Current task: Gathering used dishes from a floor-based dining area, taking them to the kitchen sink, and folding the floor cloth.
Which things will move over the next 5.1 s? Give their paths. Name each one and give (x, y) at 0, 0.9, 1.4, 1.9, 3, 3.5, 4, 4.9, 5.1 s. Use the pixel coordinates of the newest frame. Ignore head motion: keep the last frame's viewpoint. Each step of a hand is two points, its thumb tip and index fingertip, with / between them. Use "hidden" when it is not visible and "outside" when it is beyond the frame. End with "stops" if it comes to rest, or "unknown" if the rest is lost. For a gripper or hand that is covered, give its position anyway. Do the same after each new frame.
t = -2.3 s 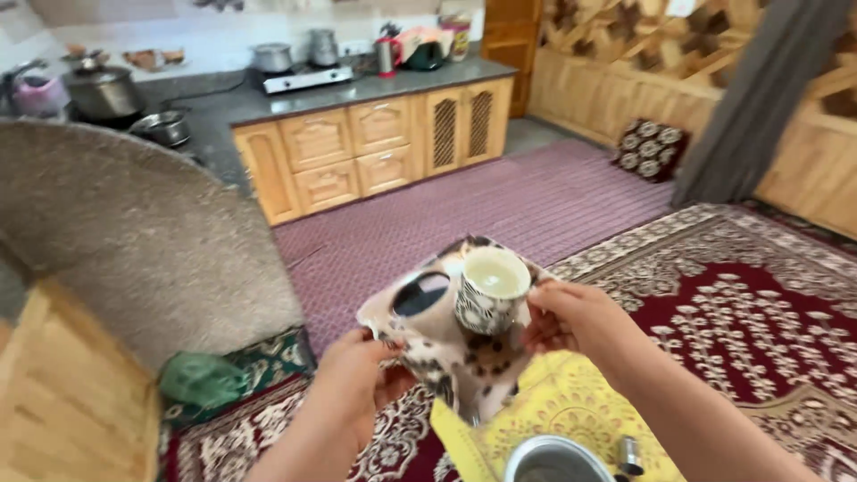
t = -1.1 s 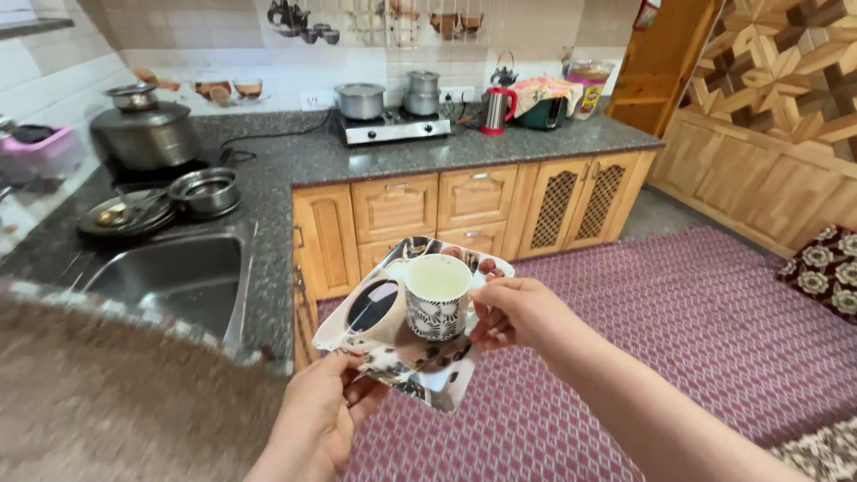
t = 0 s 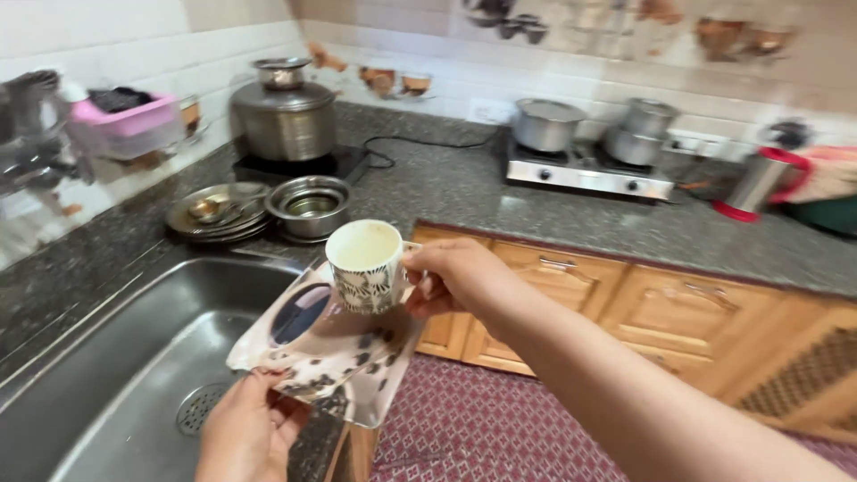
square coffee-print tray: (335, 341) (145, 455) outside (53, 478) (79, 466) (204, 373) (251, 313) (440, 194) (455, 198)
black-and-white patterned mug: (366, 265) (243, 272) (232, 288) (258, 295) (260, 296) (201, 279) (242, 249) (442, 174) (454, 182)
right hand: (408, 248)/(406, 271) (244, 254)/(261, 264) (229, 271)/(253, 283) (241, 284)/(248, 286) (241, 286)/(259, 284) (217, 256)/(236, 268) (262, 228)/(281, 243) (471, 161)/(479, 163) (483, 177)/(480, 186)

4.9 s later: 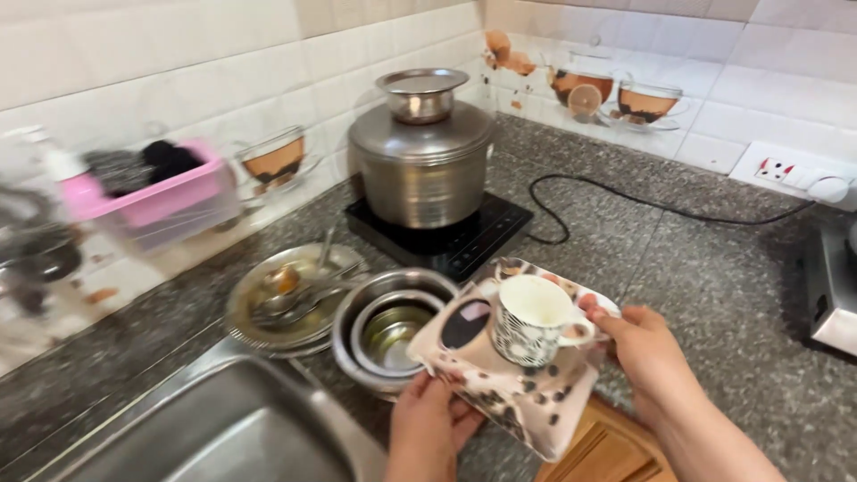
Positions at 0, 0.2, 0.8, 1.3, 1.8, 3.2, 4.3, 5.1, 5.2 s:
square coffee-print tray: (516, 359) (550, 348) (508, 331) (484, 318) (480, 300) hidden hidden hidden hidden
black-and-white patterned mug: (532, 320) (560, 318) (507, 317) (483, 306) (477, 286) hidden hidden hidden hidden
left hand: (447, 372)/(454, 362) (486, 370)/(492, 361) (450, 360)/(452, 375) (448, 352)/(452, 359) (425, 363)/(430, 362) unknown
right hand: (599, 310)/(617, 306) (617, 324)/(608, 332) (544, 319)/(542, 326) (518, 316)/(519, 319) (524, 300)/(522, 301) unknown

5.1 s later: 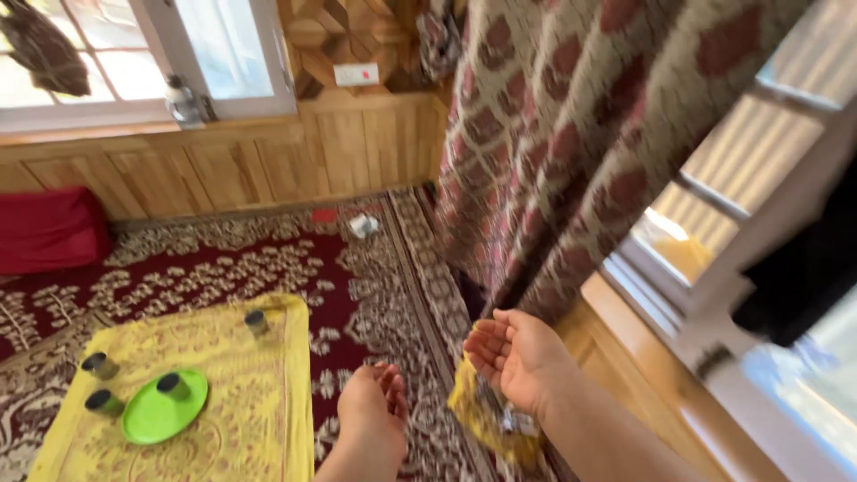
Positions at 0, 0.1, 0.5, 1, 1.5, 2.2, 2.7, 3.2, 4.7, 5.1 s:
plain steel tumbler: (173, 387) (173, 387) (173, 387) (173, 387) (173, 387) (173, 387) (173, 387) (173, 387) (180, 357) (181, 353)
plain steel tumbler: (257, 323) (257, 323) (257, 323) (257, 323) (257, 323) (257, 323) (259, 291) (270, 297) (177, 312) (177, 312)
left hand: (372, 365)/(384, 362) (363, 331)/(375, 328) (275, 252)/(280, 249) (247, 168)/(250, 165) (160, 210)/(158, 207) (168, 309)/(166, 310) (198, 337)/(198, 337) (198, 340)/(195, 349) (199, 353)/(163, 364) (199, 348)/(163, 368)
right hand: (501, 306)/(485, 318) (479, 266)/(465, 277) (387, 193)/(377, 203) (310, 109)/(302, 117) (199, 117)/(198, 124) (164, 225)/(169, 229) (264, 294)/(262, 288) (284, 305)/(268, 288) (179, 341)/(148, 342) (158, 339)/(128, 327)

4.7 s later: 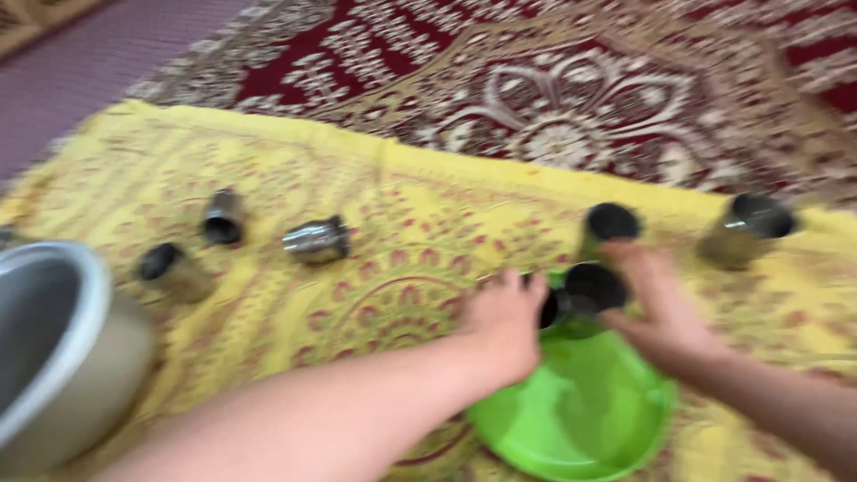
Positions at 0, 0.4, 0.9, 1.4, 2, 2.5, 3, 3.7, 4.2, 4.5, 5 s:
plain steel tumbler: (546, 309) (540, 320) (516, 317) (499, 322) (493, 319) (488, 316) (505, 318) stops
plain steel tumbler: (589, 300) (589, 300) (589, 300) (589, 300) (589, 300) (589, 300) (589, 300) (589, 300) (588, 329) (588, 315) (588, 317)
plain steel tumbler: (607, 234) (607, 234) (606, 247) (645, 268) (481, 380) (460, 361) (499, 379) (535, 372) (525, 390) stops
shiny ridged steel tumbler: (745, 232) (745, 232) (745, 232) (745, 232) (745, 232) (745, 232) (745, 232) (751, 232) (700, 267) (685, 337) (630, 355)
left hand: (532, 356)/(533, 271) (557, 357)/(524, 273) (513, 347)/(507, 262) (514, 337)/(518, 258) (519, 321)/(505, 282) (498, 332)/(496, 266) (476, 363)/(469, 338) (545, 379)/(538, 326) (580, 354)/(609, 296) (584, 341)/(583, 288) (584, 341)/(567, 287)
right hand: (605, 313)/(610, 243) (646, 268)/(697, 203) (596, 280)/(609, 204) (629, 277)/(654, 223) (505, 427)/(517, 347) (588, 335)/(580, 281) (623, 295)/(640, 253) (743, 286)/(738, 255) (721, 287)/(720, 278) (737, 337)/(725, 332) (705, 428)/(663, 394)

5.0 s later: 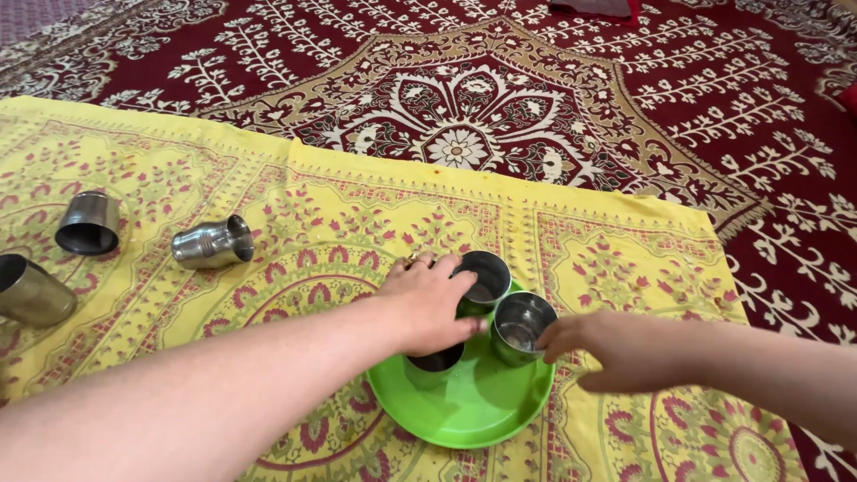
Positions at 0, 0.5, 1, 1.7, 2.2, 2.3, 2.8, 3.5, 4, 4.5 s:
round green plate: (461, 361) (461, 361) (461, 361) (455, 352) (427, 324) (410, 314) hidden hidden hidden outside
plain steel tumbler: (399, 283) (399, 283) (399, 283) (410, 279) (364, 269) (331, 241) hidden hidden hidden outside
plain steel tumbler: (482, 281) (482, 281) (482, 281) (463, 272) (428, 252) (412, 230) hidden hidden hidden outside
plain steel tumbler: (433, 360) (409, 366) (387, 357) (407, 359) (381, 361) (367, 361) outside outside outside outside
shiny ridged steel tumbler: (521, 328) (519, 327) (508, 325) (527, 320) (521, 293) (517, 288) (537, 318) outside outside outside
left hand: (482, 319)/(465, 274) (443, 362)/(460, 282) (344, 296)/(323, 276) (368, 356)/(365, 331) (353, 356)/(349, 341) (339, 354)/(333, 337) outside unknown
right hand: (581, 379)/(549, 358) (531, 367)/(537, 288) (545, 365)/(554, 339) (549, 353)/(542, 351) (546, 325)/(539, 328) (547, 323)/(542, 327) (563, 363)/(546, 376) unknown

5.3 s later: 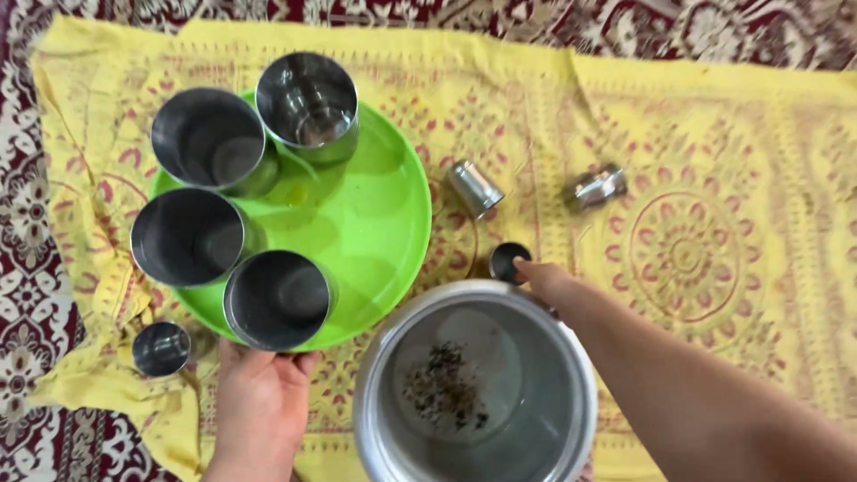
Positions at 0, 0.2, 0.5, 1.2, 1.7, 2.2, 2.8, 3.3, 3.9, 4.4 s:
round green plate: (291, 221) (299, 222) (298, 216) (316, 209) (318, 206) (294, 209) (302, 198) (331, 205) (311, 204) (277, 207)
plain steel tumbler: (190, 237) (211, 221) (225, 224) (247, 224) (246, 218) (228, 216) (236, 201) (276, 200) (253, 206) (213, 212)
plain steel tumbler: (213, 142) (236, 138) (245, 141) (279, 132) (276, 134) (240, 144) (248, 130) (292, 127) (258, 127) (209, 134)
plain steel tumbler: (277, 300) (288, 277) (303, 279) (334, 291) (334, 281) (313, 254) (324, 241) (360, 250) (344, 252) (313, 251)
shiny ridged steel tumbler: (308, 107) (325, 111) (333, 117) (380, 116) (369, 114) (315, 113) (323, 100) (369, 103) (336, 97) (283, 93)
plain steel tumbler: (509, 262) (526, 257) (523, 218) (406, 208) (365, 196) (325, 180) (334, 166) (373, 174) (329, 171) (284, 170)
shiny ridged steel tumbler: (596, 186) (596, 186) (596, 186) (596, 186) (596, 186) (610, 182) (602, 182) (420, 209) (384, 201) (337, 192)
shiny tapered steel tumbler: (474, 189) (474, 189) (474, 189) (474, 189) (474, 189) (474, 189) (474, 189) (474, 189) (474, 189) (493, 178)
left hand: (275, 325)/(248, 303) (284, 320)/(256, 292) (287, 314)/(260, 292) (299, 310)/(275, 286) (301, 309)/(269, 278) (284, 297)/(259, 281) (293, 287)/(270, 271) (313, 293)/(294, 274) (294, 296)/(272, 276) (268, 302)/(249, 287)
right hand: (518, 263)/(518, 280) (533, 262)/(531, 275) (568, 239)/(557, 228) (436, 199)/(440, 193) (444, 175)/(443, 177) (570, 200)/(619, 192) (623, 181)/(618, 186) (465, 245)/(464, 239) (561, 176)/(559, 170) (524, 175)/(528, 179)

